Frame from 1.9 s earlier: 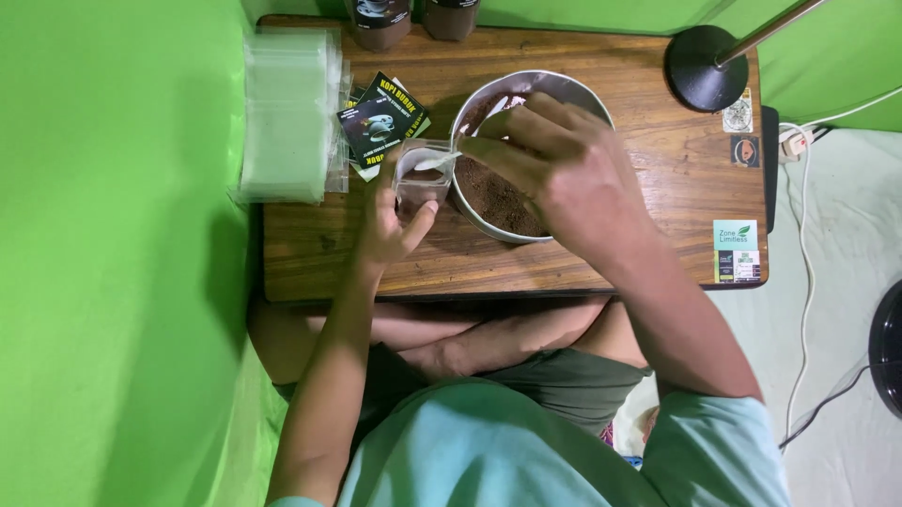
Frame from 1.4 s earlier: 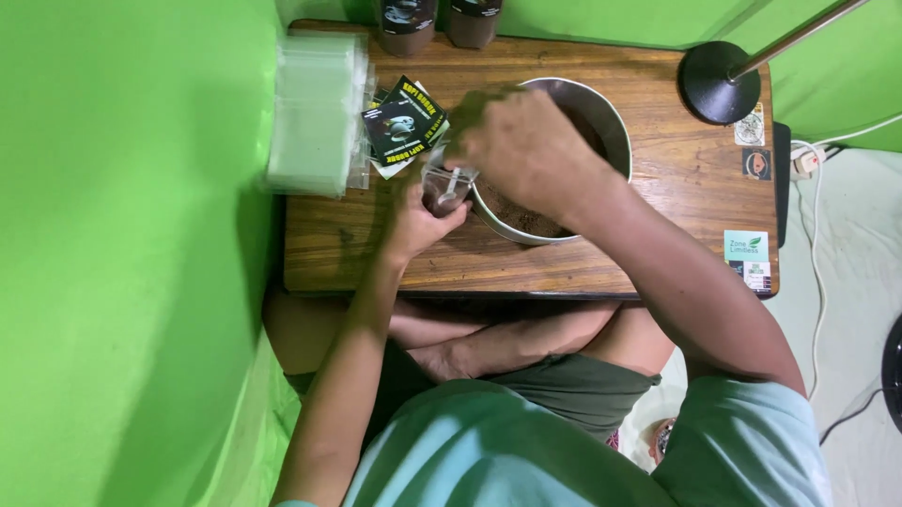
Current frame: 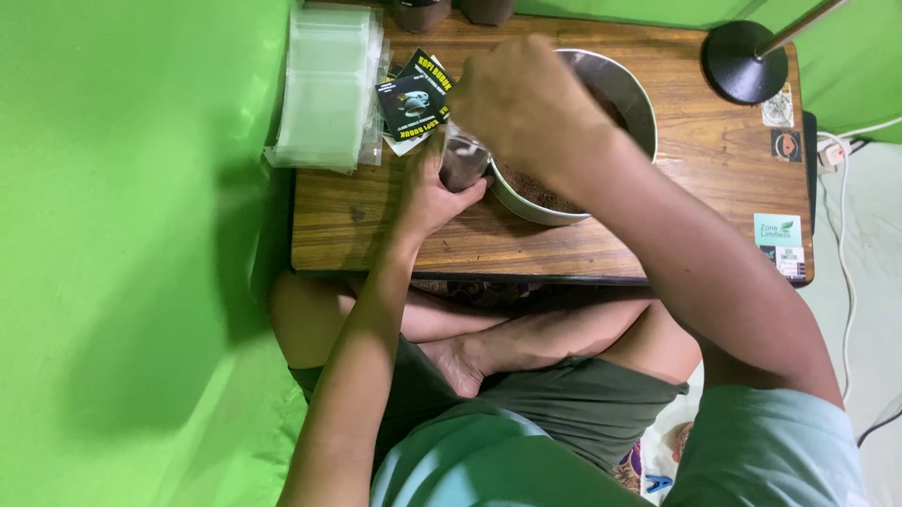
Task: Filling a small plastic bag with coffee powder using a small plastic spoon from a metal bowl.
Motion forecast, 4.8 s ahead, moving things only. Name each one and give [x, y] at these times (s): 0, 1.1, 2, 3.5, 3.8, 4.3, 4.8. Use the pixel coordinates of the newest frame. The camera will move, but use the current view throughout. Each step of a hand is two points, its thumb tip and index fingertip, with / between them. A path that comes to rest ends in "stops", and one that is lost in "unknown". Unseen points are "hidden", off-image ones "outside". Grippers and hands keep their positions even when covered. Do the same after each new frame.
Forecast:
small white plastic spoon: hidden [477, 129] [464, 145] [464, 134] [472, 135] [475, 149] [468, 150]
right hand: [507, 111]/[502, 111] [530, 89]/[510, 101] [501, 96]/[485, 120] [503, 85]/[469, 97] [515, 85]/[464, 94] [519, 104]/[508, 111] [522, 101]/[508, 112]

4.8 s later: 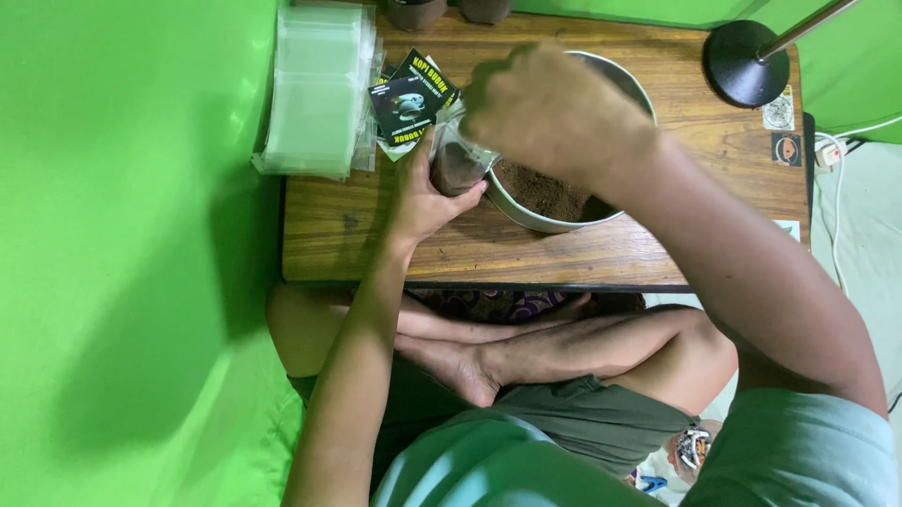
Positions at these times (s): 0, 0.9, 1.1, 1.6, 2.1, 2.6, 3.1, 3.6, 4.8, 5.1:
small white plastic spoon: [472, 157] [460, 159] [456, 149] [473, 133] [473, 155] hidden hidden hidden hidden hidden
right hand: [527, 106]/[513, 118] [482, 121]/[478, 127] [518, 124]/[483, 121] [511, 95]/[480, 102] [512, 114]/[480, 120] [523, 107]/[513, 121] [536, 119]/[534, 123] [542, 108]/[548, 124] [534, 112]/[519, 123] [525, 123]/[489, 135]

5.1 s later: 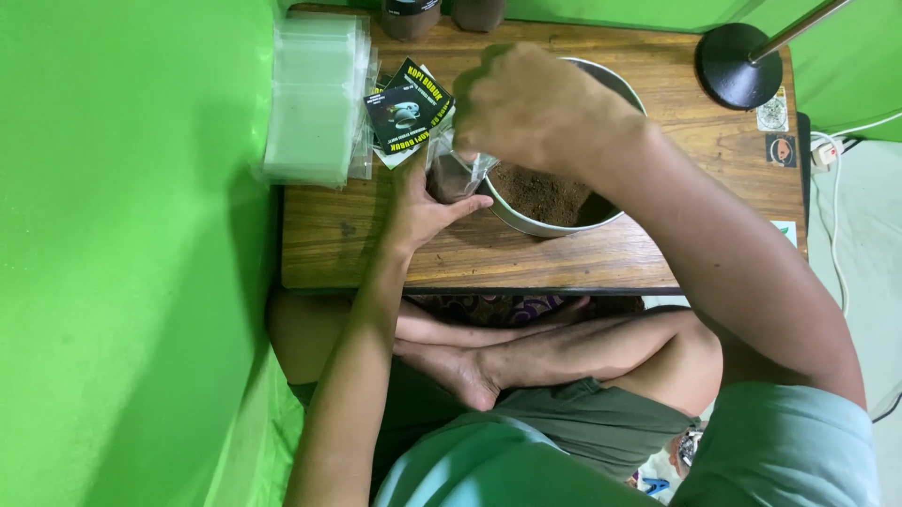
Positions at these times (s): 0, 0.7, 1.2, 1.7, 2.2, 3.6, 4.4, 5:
clear plastic coffee pouch with black label: [455, 169] [455, 186] [449, 191] [453, 193] [449, 191] [443, 200] [448, 183] [461, 187]
small white plastic spoon: hidden [463, 160] [457, 170] [447, 166] [438, 168] [450, 178] [555, 159] [533, 159]
left hand: [491, 203]/[461, 142] [470, 215]/[447, 161] [470, 220]/[440, 178] [465, 222]/[441, 179] [466, 220]/[440, 178] [462, 224]/[437, 179] [463, 206]/[442, 167] [462, 190]/[454, 161]
right hand: [512, 130]/[478, 143] [543, 144]/[537, 151] [534, 150]/[531, 158] [491, 132]/[504, 146] [481, 138]/[487, 147] [513, 155]/[509, 161] [589, 164]/[574, 157] [565, 165]/[553, 160]

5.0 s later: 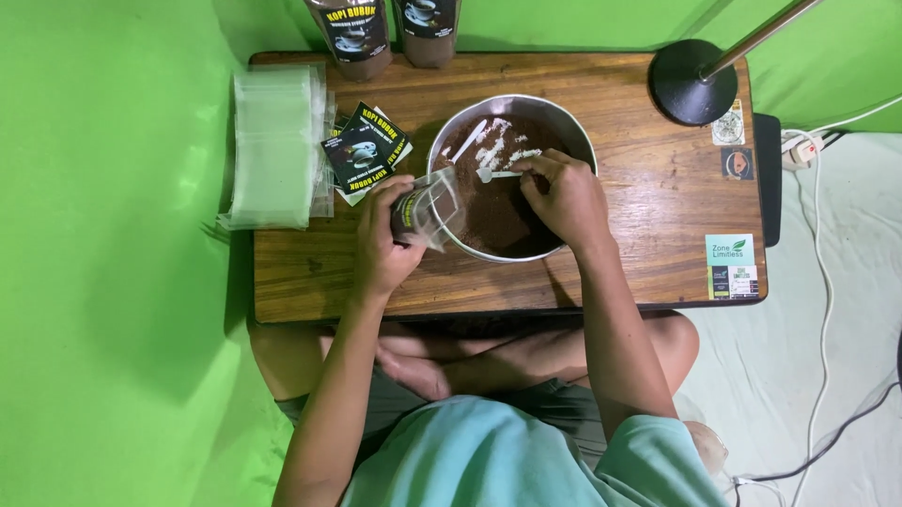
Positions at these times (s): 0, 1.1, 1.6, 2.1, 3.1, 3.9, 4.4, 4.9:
small white plastic spoon: [500, 175] [476, 196] [508, 171] [513, 170] [520, 162] [504, 174] [493, 188] [508, 175]
right hand: [533, 180]/[520, 176] [533, 201]/[507, 194] [537, 173]/[522, 169] [544, 174]/[528, 168] [566, 172]/[547, 166] [541, 183]/[525, 174] [550, 200]/[529, 196] [543, 184]/[528, 178]

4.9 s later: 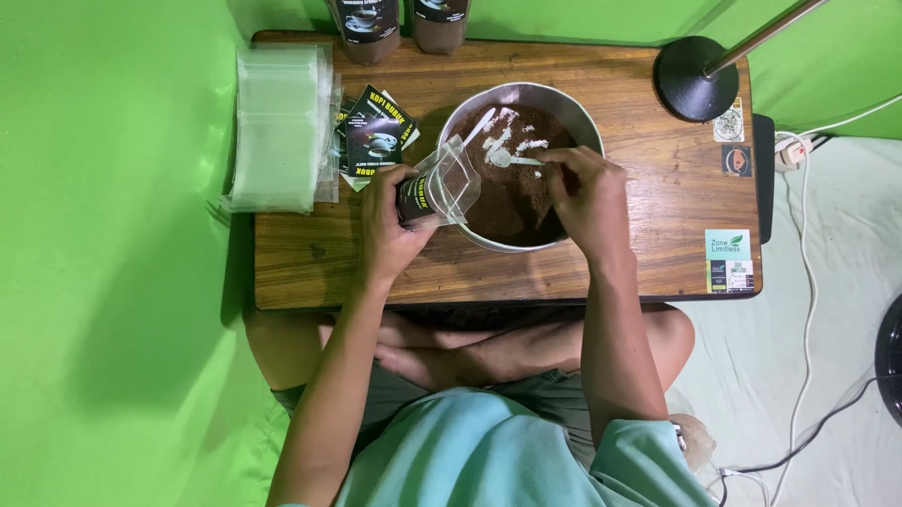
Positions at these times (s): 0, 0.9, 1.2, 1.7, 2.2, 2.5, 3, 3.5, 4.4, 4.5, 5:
small white plastic spoon: [517, 161] [524, 156] [488, 170] [510, 160] [526, 157] [528, 158] [490, 179] [510, 168] [495, 178] [492, 179] [523, 146]
right hand: [552, 171]/[538, 164] [568, 165]/[562, 156] [548, 181]/[525, 175] [537, 168]/[525, 163] [564, 166]/[549, 155] [573, 168]/[561, 159] [550, 191]/[524, 184] [539, 176]/[526, 169] [547, 186]/[526, 176] [543, 188]/[522, 179] [579, 156]/[556, 151]

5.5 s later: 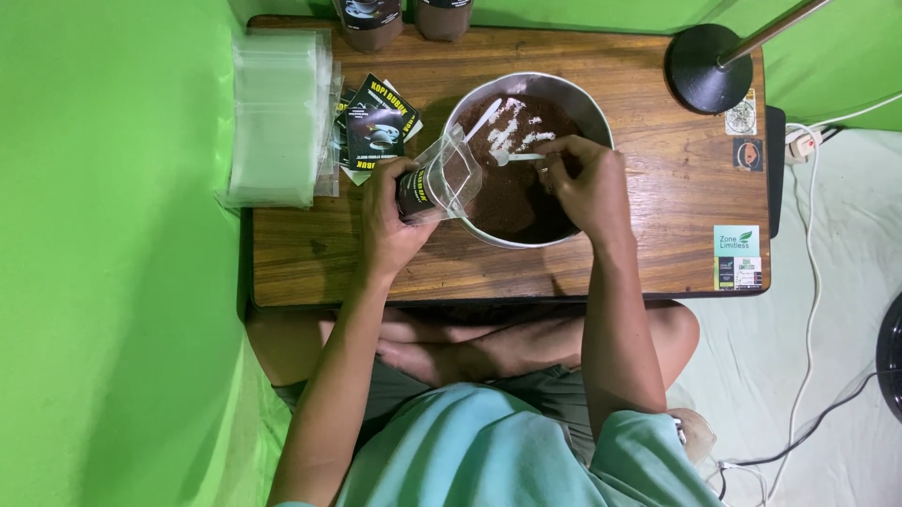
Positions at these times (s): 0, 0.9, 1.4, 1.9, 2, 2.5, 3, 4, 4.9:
small white plastic spoon: [519, 156] [505, 172] [529, 143] [524, 158] [531, 156] [499, 177] [528, 143] [543, 148] [531, 143]
right hand: [555, 164]/[538, 158] [562, 176]/[541, 173] [570, 156]/[554, 149] [568, 169]/[550, 158] [574, 165]/[558, 154] [552, 184]/[531, 176] [584, 152]/[560, 152] [592, 155]/[578, 145] [588, 152]/[565, 145]

